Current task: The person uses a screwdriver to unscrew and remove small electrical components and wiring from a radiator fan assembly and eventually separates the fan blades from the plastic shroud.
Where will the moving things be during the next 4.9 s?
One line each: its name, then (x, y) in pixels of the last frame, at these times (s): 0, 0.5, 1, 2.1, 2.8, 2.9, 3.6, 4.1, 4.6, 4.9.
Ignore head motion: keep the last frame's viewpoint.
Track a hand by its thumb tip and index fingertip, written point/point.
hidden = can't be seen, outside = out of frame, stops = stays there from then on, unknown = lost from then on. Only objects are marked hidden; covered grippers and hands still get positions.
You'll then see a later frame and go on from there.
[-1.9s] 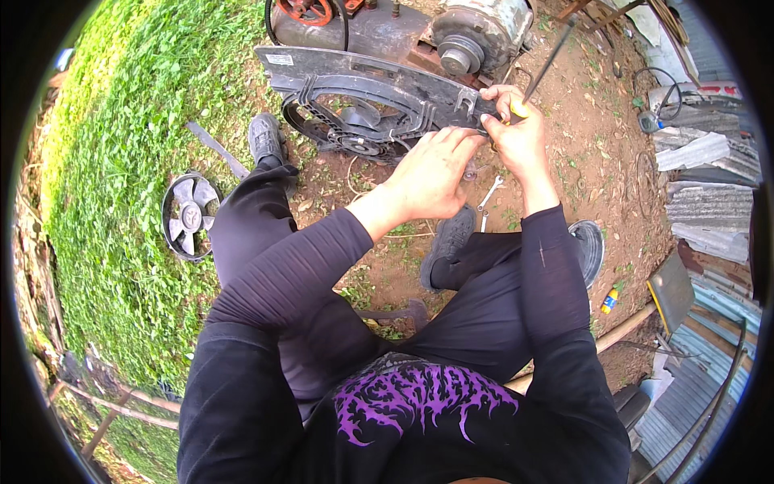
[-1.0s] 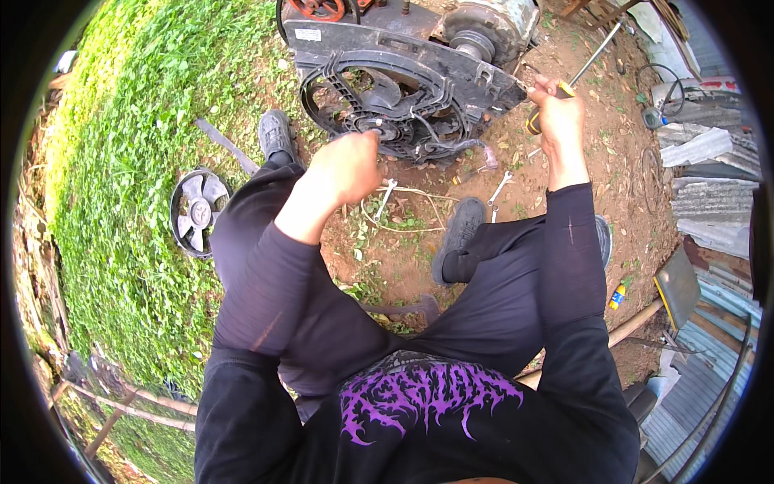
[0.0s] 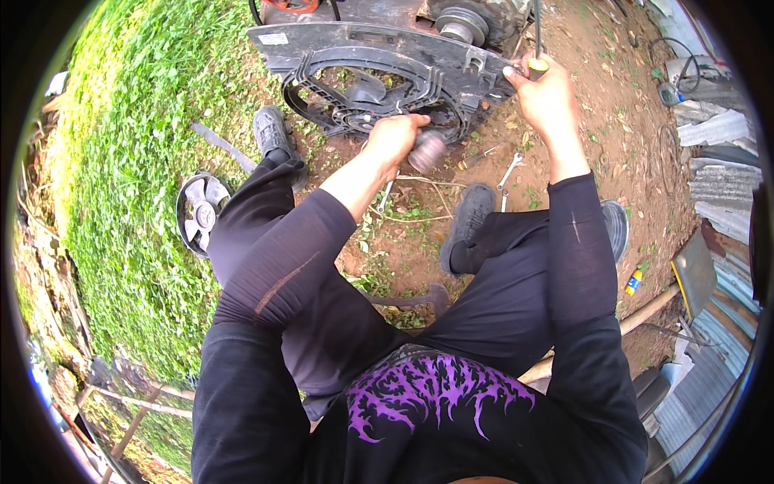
black radiator fan assembly: (377, 82) (347, 102) (345, 104) (328, 106) (388, 179) (370, 171) (357, 160) (373, 112) (367, 120) (371, 107)
yellow and black screwdriver: (537, 60) (522, 46) (494, 41) (492, 49) (501, 101) (516, 88) (552, 67) (566, 85) (503, 73) (468, 55)
left hand: (430, 116)/(429, 128) (411, 91)/(380, 82) (400, 117)/(371, 54) (445, 75)/(441, 60) (406, 212)/(410, 133) (394, 263)/(414, 189) (338, 225)/(367, 201) (328, 107)/(323, 113) (319, 111)/(317, 108) (268, 109)/(290, 78)
right hand: (505, 71)/(519, 71) (487, 61)/(495, 53) (467, 61)/(481, 56) (459, 81)/(483, 65) (465, 93)/(478, 102) (475, 80)/(488, 90) (509, 61)/(520, 66) (550, 98)/(537, 78) (467, 96)/(468, 75) (426, 82)/(429, 58)

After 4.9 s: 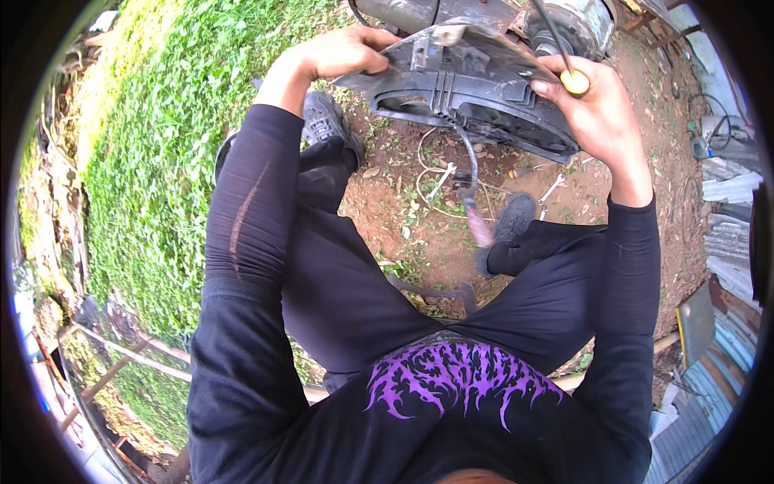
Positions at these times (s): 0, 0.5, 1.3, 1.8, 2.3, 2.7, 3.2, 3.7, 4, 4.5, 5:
black radiator fan assembly: (466, 94) (477, 128) (496, 108) (504, 110) (505, 114) (504, 113) (501, 116) stops
yellow and black screwdriver: (570, 73) (472, 64) (589, 131) (598, 137) (611, 134) (603, 132) (604, 129) (584, 141) (572, 147) (556, 156) (555, 153)
left hand: (369, 70)/(392, 50) (311, 71)/(324, 53) (411, 74)/(412, 50) (443, 76)/(457, 40) (427, 64)/(441, 27) (429, 67)/(433, 42) (428, 66)/(441, 28) (425, 61)/(436, 25) stops
right hand: (535, 84)/(537, 66) (471, 86)/(480, 68) (566, 129)/(564, 130) (582, 133)/(587, 144) (593, 132)/(597, 140) (583, 132)/(590, 138) (583, 127)/(590, 137) (568, 147)/(575, 152) (564, 157)/(568, 156) (562, 171)/(563, 151) (565, 168)/(563, 152)

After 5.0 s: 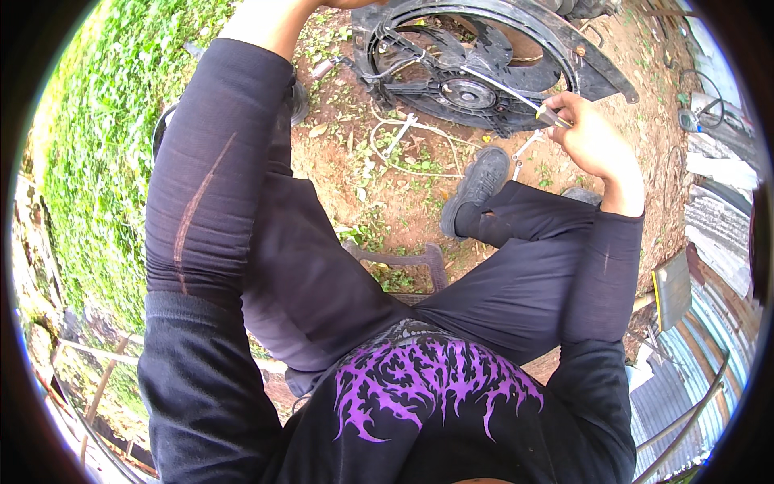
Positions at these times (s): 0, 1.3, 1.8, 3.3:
black radiator fan assembly: (472, 63) (486, 81) (486, 81) (481, 61)
yellow and black screwdriver: (542, 111) (616, 191) (605, 234) (504, 146)
left hand: outside (364, 102)/(380, 31) (391, 60)/(376, 12) (449, 2)/outside
right hand: (554, 131)/(552, 110) (619, 210)/(612, 193) (605, 253)/(600, 237) (505, 154)/(504, 149)

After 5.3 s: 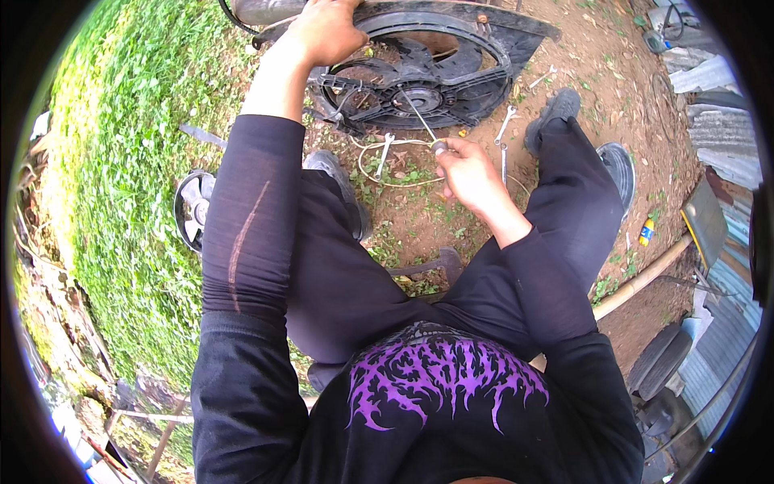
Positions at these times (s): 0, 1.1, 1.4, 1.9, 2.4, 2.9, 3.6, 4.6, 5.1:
black radiator fan assembly: (417, 70) (418, 137) (416, 137) (420, 134) (420, 136) (420, 129) (415, 122) (417, 124) (412, 151)
yellow and black screwdriver: (438, 144) (464, 196) (465, 194) (472, 192) (473, 184) (455, 184) (438, 184) (435, 184) (465, 225)
left hand: (358, 32)/outside (359, 128)/(367, 118) (361, 124)/(373, 111) (359, 116)/(372, 105) (362, 127)/(373, 111) (366, 117)/(374, 105) (354, 104)/(368, 102) (367, 109)/(378, 101) (363, 179)/(366, 178)
right hand: (437, 150)/(435, 160) (473, 207)/(468, 194) (476, 204)/(470, 193) (479, 199)/(474, 192) (480, 187)/(460, 176) (458, 184)/(448, 170) (445, 177)/(436, 175) (434, 185)/(432, 169) (475, 235)/(461, 212)

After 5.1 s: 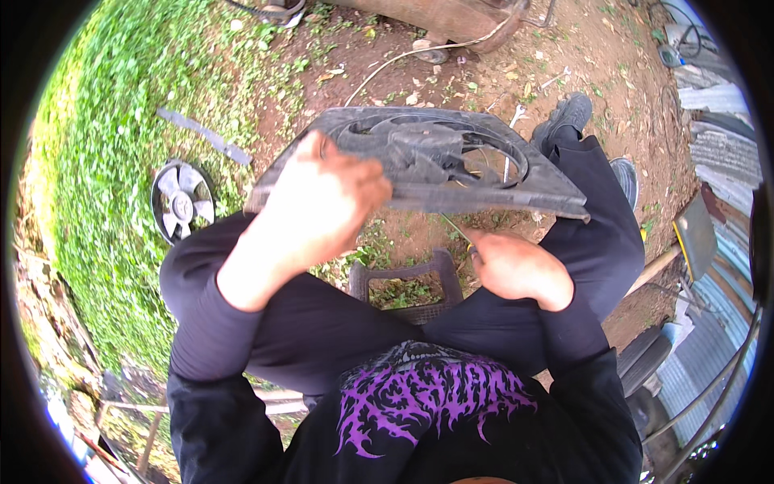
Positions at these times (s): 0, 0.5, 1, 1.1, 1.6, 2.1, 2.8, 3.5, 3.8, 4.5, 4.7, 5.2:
black radiator fan assembly: (421, 160) (423, 158) (429, 157) (434, 149) (450, 109) (450, 121) (436, 119) (430, 121) (427, 120) (410, 91) (425, 92) (420, 101)
yellow and black screwdriver: (472, 244) (471, 248) (472, 245) (474, 241) (494, 227) (497, 228) (486, 222) (480, 219) (479, 217) (588, 103) (526, 47) (514, 66)
left hand: (367, 200)/(371, 199) (360, 240)/(376, 233) (361, 227)/(374, 220) (366, 209)/(374, 201) (364, 88)/(367, 83) (362, 107)/(368, 100) (365, 105)/(371, 98) (363, 106)/(371, 100) (365, 104)/(370, 97) (377, 49)/(375, 36) (372, 71)/(368, 59) (381, 161)/(397, 118)
right hand: (482, 257)/(467, 228) (479, 266)/(471, 251) (483, 261)/(473, 237) (486, 256)/(476, 224) (504, 246)/(494, 198) (505, 249)/(496, 202) (494, 240)/(479, 194) (487, 235)/(473, 193) (485, 234)/(471, 192) (573, 117)/(560, 119) (518, 57)/(509, 44) (499, 68)/(500, 69)

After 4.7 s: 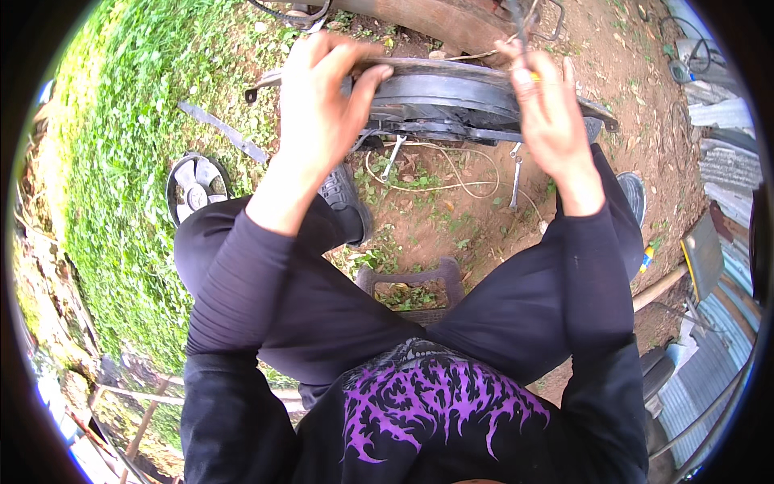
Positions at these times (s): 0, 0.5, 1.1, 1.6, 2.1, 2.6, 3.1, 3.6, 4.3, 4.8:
black radiator fan assembly: (433, 99) (429, 110) (426, 115) (430, 113) (410, 114) (399, 122) stops
yellow and black screwdriver: (527, 58) (517, 77) (515, 89) (522, 92) (525, 271) (473, 197) (465, 188) (459, 179) stops
left hand: (384, 79)/(381, 67) (392, 166)/(408, 126) (390, 177)/(414, 132) (399, 165)/(419, 119) (398, 86)/(398, 77) (389, 88)/(393, 86) (389, 84)/(386, 88) (393, 87)/(395, 86) (399, 88)/(403, 77) (395, 90)/(405, 81)
right hand: (519, 67)/(513, 55) (502, 78)/(504, 79) (500, 91)/(502, 91) (506, 93)/(505, 92) (519, 274)/(502, 253) (467, 206)/(462, 175) (466, 184)/(457, 167) (465, 165)/(450, 156) (460, 156)/(444, 152) (458, 153)/(443, 151)

